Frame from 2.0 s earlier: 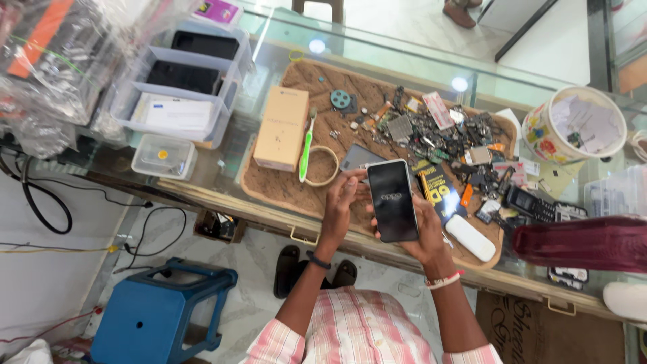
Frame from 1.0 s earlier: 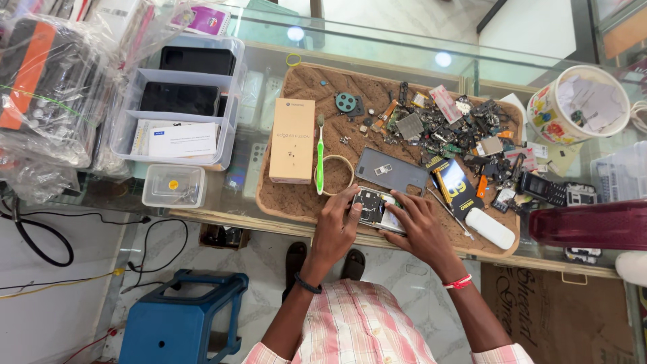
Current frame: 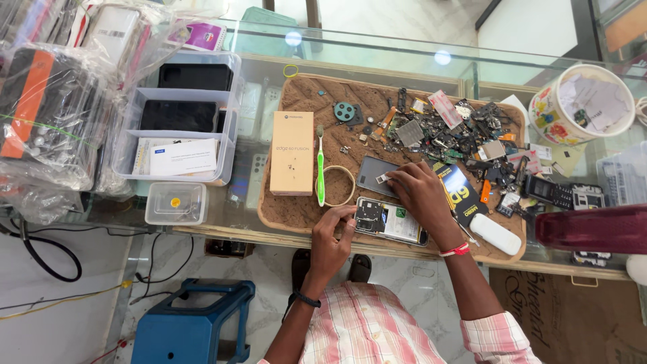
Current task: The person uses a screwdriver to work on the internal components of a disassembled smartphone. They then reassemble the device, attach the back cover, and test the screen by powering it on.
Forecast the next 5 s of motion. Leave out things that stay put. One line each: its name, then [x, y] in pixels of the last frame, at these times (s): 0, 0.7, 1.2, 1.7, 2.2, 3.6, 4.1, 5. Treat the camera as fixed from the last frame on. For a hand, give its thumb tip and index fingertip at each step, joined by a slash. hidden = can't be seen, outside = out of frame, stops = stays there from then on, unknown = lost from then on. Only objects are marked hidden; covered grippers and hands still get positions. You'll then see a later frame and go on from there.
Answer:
Oppo smartphone with exposed back: [390, 221] [390, 221] [390, 221] [390, 221] [390, 221] [392, 220] [385, 218] [389, 199]
small SIM card tray: [383, 178] [392, 173] [399, 179] [408, 187] [404, 213] [358, 216] [346, 232] [340, 226]
left hand: [352, 219]/[354, 209] [390, 178]/[386, 170] [387, 182]/[385, 166] [409, 190]/[407, 189] [399, 211]/[402, 205] [360, 216]/[356, 214] [348, 227]/[346, 228] [342, 224]/[340, 223]
right hand: [390, 184]/[388, 175] [408, 171]/[411, 168] [425, 190]/[429, 189] [427, 205]/[423, 197] [420, 221]/[415, 207] [397, 241]/[409, 210] [394, 241]/[401, 209] [412, 220]/[396, 194]

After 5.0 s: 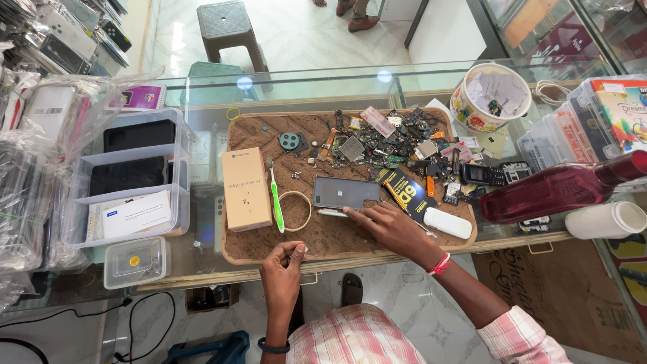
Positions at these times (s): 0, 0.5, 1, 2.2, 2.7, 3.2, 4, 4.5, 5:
Oppo smartphone with exposed back: [349, 213] [367, 216] [367, 224] [357, 239] [359, 252] [360, 254] [352, 261] [356, 260] [366, 257]
small SIM card tray: [304, 249] [325, 224] [332, 217] [325, 226] [327, 236] [325, 242] hidden hidden hidden
left hand: [303, 246]/[302, 245] [321, 222]/[315, 215] [332, 216]/[324, 215] [326, 221]/[320, 221] [325, 227]/[327, 226] [318, 237]/[325, 228] [312, 240]/[315, 224] [321, 240]/[321, 216] [307, 212]/[322, 206]
right hand: [368, 227]/[347, 206] [380, 209]/[367, 193] [380, 216]/[366, 199] [374, 234]/[367, 214] [374, 243]/[364, 226] [374, 246]/[367, 228] [365, 253]/[355, 233] [371, 252]/[359, 232] [384, 246]/[371, 228]

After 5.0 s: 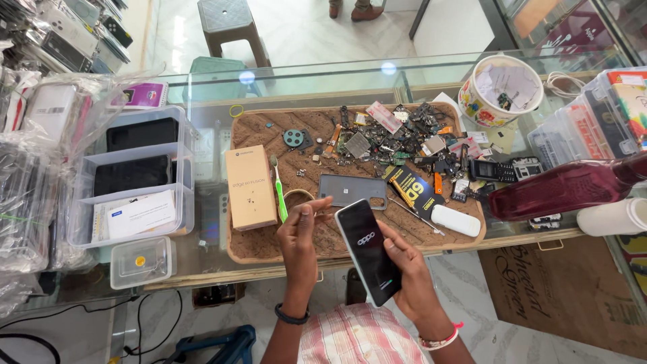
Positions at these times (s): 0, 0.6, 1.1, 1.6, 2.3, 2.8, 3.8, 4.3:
Oppo smartphone with exposed back: [369, 252] [383, 259] [372, 252] [346, 246] [336, 229] [338, 240] [364, 242] [379, 230]
left hand: [308, 207]/[324, 201] [358, 230]/[362, 209] [332, 225]/[349, 193] [307, 219]/[336, 194] [294, 203]/[325, 177] [294, 214]/[324, 187] [326, 212]/[360, 195] [345, 207]/[362, 195]
right hand: [387, 241]/[373, 223] [400, 243]/[377, 226] [395, 242]/[382, 221] [369, 240]/[368, 228] [314, 318]/[325, 260] [334, 317]/[328, 266] [393, 232]/[352, 244] [407, 220]/[370, 233]

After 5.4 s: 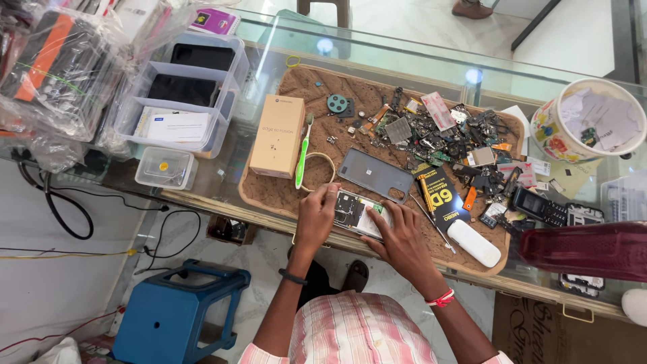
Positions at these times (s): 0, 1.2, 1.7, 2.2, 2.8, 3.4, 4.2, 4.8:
Oppo smartphone with exposed back: [362, 215] [338, 193] stops
dark grey phone back cover: [375, 176] [375, 176] [375, 176] [366, 163] [358, 168] [332, 215] [333, 225] [331, 222]
left hand: [333, 186]/[339, 185] [332, 202]/[332, 192] [323, 206]/[326, 199] [320, 205]/[325, 200] [300, 170]/[307, 163] [310, 193]/[357, 206] [312, 204]/[353, 205] [313, 201]/[356, 219]
right hand: [363, 239]/[370, 206] [369, 166]/[372, 164] [360, 141]/[354, 132] [365, 173]/[375, 148] [382, 163]/[366, 155] [360, 195]/[371, 176] [374, 197]/[370, 196] [368, 198]/[371, 200]

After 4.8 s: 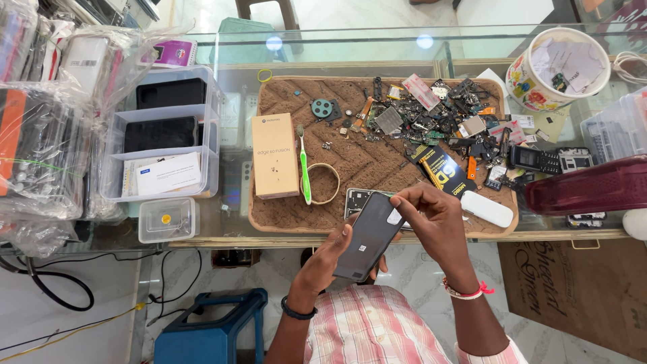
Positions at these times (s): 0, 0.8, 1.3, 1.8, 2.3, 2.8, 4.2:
dark grey phone back cover: [370, 237] [367, 227] [363, 225] [364, 220] [376, 227] [375, 227] [358, 225]
left hand: [347, 221]/[389, 224] [340, 219]/[375, 206] [337, 228]/[358, 204] [333, 224]/[348, 197] [353, 234]/[379, 205] [349, 229]/[377, 206] [343, 213]/[348, 201]
right hand: [395, 202]/[396, 201] [397, 215]/[389, 202] [391, 226]/[382, 202] [377, 236]/[383, 191] [410, 198]/[410, 193] [408, 199]/[405, 196] [381, 231]/[375, 219]

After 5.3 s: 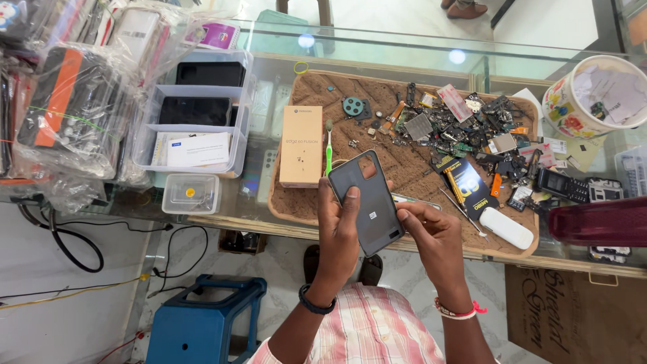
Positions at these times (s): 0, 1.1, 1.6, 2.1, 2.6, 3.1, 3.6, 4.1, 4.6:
dark grey phone back cover: [367, 203] [375, 219] [379, 220] [381, 218] [391, 215] [382, 213] [388, 216] stops
left hand: [353, 190]/[356, 168] [366, 198]/[383, 179] [374, 200]/[391, 180] [375, 199]/[391, 179] [389, 203]/[400, 179] [371, 196]/[384, 174] [379, 197]/[396, 178] [384, 199]/[400, 178] [369, 197]/[395, 181]
right hand: [403, 214]/[394, 209] [403, 222]/[397, 210] [401, 225]/[399, 211] [408, 220]/[407, 210] [408, 217]/[419, 217] [433, 230]/[432, 236] [424, 217]/[419, 212] [427, 218]/[422, 207] [425, 223]/[422, 213]

